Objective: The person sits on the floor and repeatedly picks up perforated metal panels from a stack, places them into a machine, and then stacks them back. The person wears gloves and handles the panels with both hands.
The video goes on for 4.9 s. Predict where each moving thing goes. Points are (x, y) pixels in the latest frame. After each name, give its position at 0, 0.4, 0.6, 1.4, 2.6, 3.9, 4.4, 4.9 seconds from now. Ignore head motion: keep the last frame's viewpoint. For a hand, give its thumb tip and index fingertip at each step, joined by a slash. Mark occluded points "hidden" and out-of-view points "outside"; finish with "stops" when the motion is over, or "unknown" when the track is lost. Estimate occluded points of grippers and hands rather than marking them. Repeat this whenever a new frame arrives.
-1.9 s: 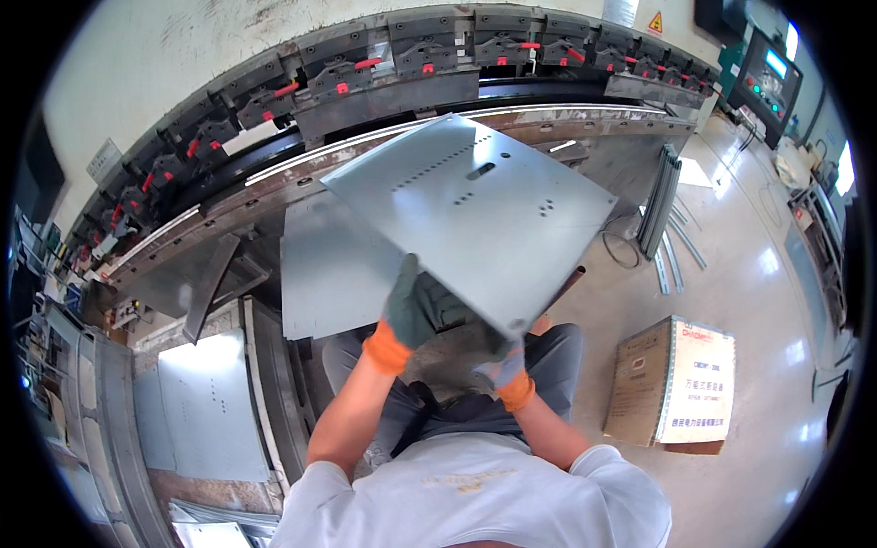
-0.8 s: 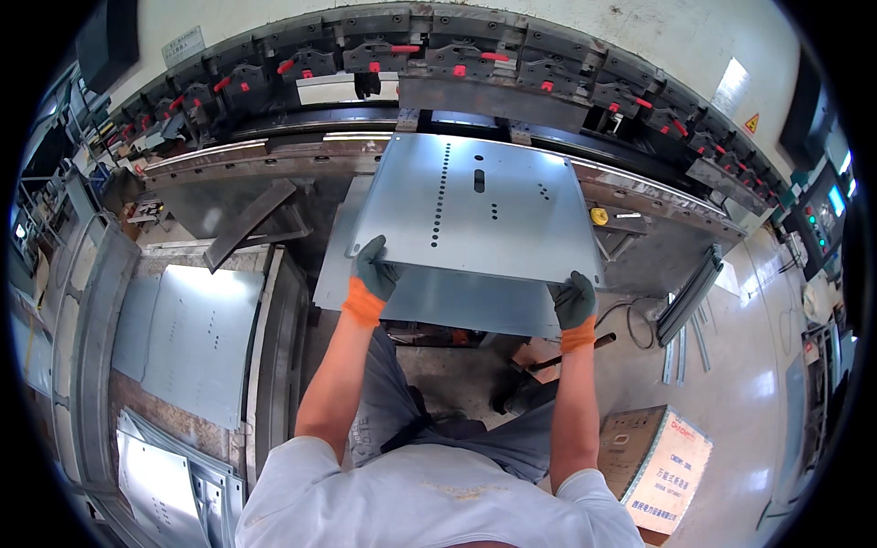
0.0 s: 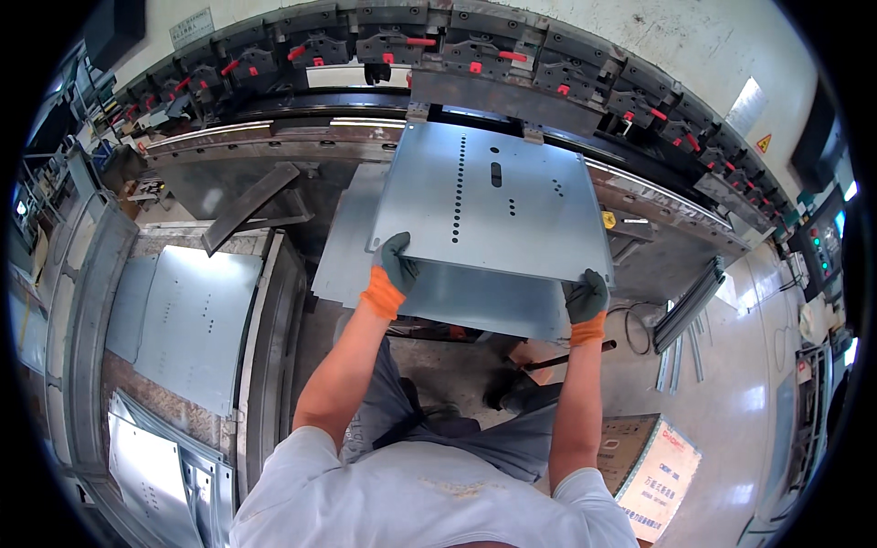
perforated metal panel with an oval slot: (493, 196) (496, 197) (494, 196) (495, 196) (540, 133) (343, 152) (115, 425) (136, 471)
left hand: (405, 235)/(417, 226) (406, 236)/(420, 228) (405, 235)/(418, 228) (404, 215)/(422, 209) (527, 131)/(522, 100) (306, 130)/(287, 93) (101, 457)/(104, 453) (147, 448)/(134, 452)
right hand: (591, 275)/(590, 265) (591, 274)/(592, 267) (590, 274)/(591, 267) (616, 263)/(594, 251) (536, 380)/(519, 375) (509, 376)/(499, 372) (482, 388)/(476, 376) (482, 393)/(481, 391)

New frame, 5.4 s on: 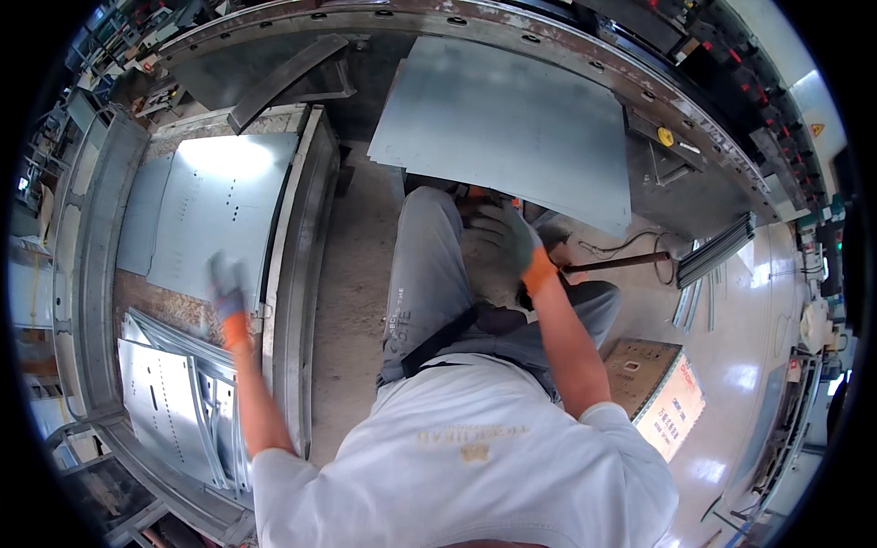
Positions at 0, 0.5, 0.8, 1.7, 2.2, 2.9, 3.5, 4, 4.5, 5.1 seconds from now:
perforated metal panel with rows of round holes: (507, 123) (526, 135) (572, 179) (593, 122) (573, 96) (578, 95) (584, 94) (587, 96) (648, 22) outside
left hand: (235, 278)/(215, 266) (353, 207)/(370, 210) (407, 193)/(440, 209) (494, 192)/(501, 173) (528, 151)/(532, 145) (525, 155)/(529, 148) (526, 156)/(529, 147) (524, 155)/(527, 148) (533, 28)/(569, 47) outside
right hand: (511, 205)/(486, 208) (433, 194)/(423, 198) (541, 284)/(531, 278) (658, 271)/(652, 234) (660, 221)/(655, 202) (639, 221)/(641, 204) (627, 214)/(623, 206) (630, 213)/(628, 202) (656, 225)/(642, 203) (648, 249)/(636, 226)

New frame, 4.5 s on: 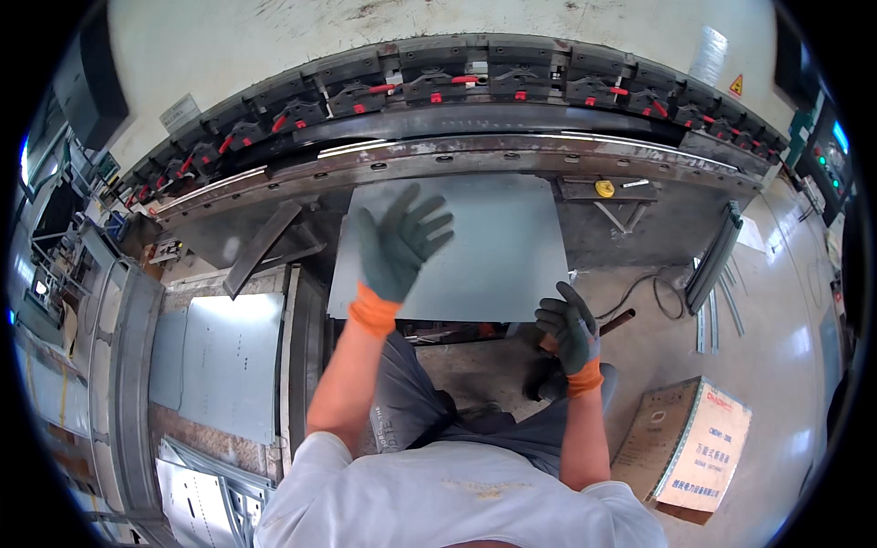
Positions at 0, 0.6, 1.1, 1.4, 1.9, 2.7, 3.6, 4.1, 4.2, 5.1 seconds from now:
perforated metal panel with rows of round holes: (473, 123) (467, 99) (468, 99) (462, 96) (463, 117) (579, 242) (476, 203) stops
left hand: (356, 212)/(420, 190) (300, 93)/(365, 101) (307, 98)/(355, 96) (311, 99)/(351, 94) (337, 141)/(350, 129) (467, 219)/(476, 213) (398, 267)/(397, 250) (398, 264)/(399, 247) stops
right hand: (576, 307)/(563, 287) (578, 331)/(567, 311) (566, 336)/(557, 316) (562, 338)/(554, 318) (544, 342)/(540, 318) (623, 337)/(628, 326) (570, 258)/(568, 242) (573, 257)/(572, 241) (575, 257)/(573, 240) (580, 252)/(577, 237)

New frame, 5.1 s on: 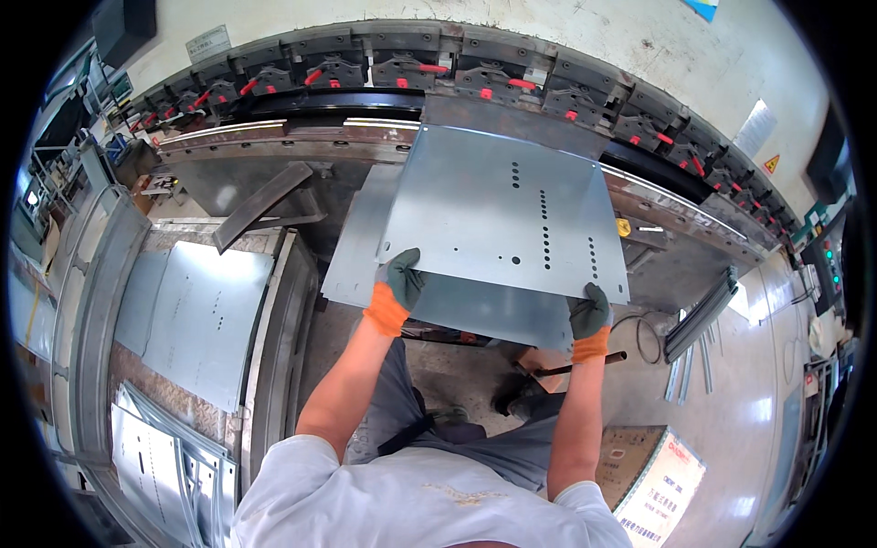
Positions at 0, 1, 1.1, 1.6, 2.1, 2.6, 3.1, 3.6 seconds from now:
perforated metal panel with rows of round holes: (507, 208) (547, 132) (561, 137) (559, 136) (563, 140) (545, 201) (587, 274) (492, 253)
left hand: (413, 252)/(418, 239) (378, 85)/(433, 109) (396, 87)/(437, 97) (407, 108)/(438, 104) (407, 103)/(444, 102) (419, 217)/(411, 196) (465, 245)/(483, 249) (379, 308)/(392, 297)
right hand: (594, 287)/(594, 271) (568, 339)/(552, 323) (566, 344)/(551, 328) (555, 352)/(541, 336) (548, 354)/(535, 336) (530, 357)/(521, 333) (566, 368)/(562, 364) (553, 363)/(550, 353)

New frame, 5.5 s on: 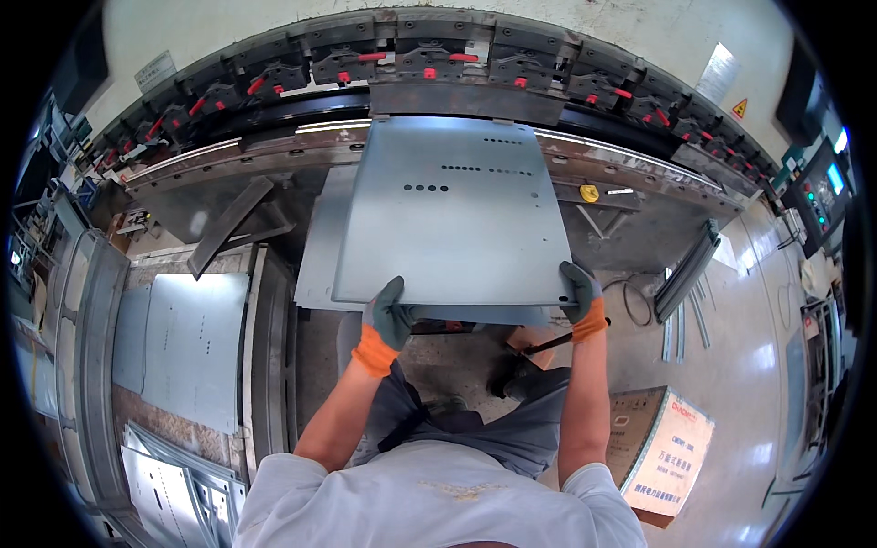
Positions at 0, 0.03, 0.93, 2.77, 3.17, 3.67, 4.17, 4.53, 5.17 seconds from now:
perforated metal panel with rows of round holes: (452, 205) (452, 206) (495, 89) (450, 138) (521, 242) (504, 242) (454, 194) (462, 186) (464, 186)
left hand: (396, 282)/(405, 271) (396, 282)/(405, 271) (336, 66)/(393, 69) (341, 154)/(351, 131) (449, 299)/(466, 287) (393, 256)/(403, 245) (376, 239)/(391, 233) (395, 232)/(411, 229) (396, 233)/(412, 230)
right hand: (567, 264)/(560, 256) (567, 265)/(560, 257) (593, 304)/(571, 292) (527, 341)/(512, 332) (534, 357)/(521, 339) (576, 352)/(573, 344) (581, 245)/(575, 244) (587, 229)/(582, 225) (591, 226)/(584, 222)

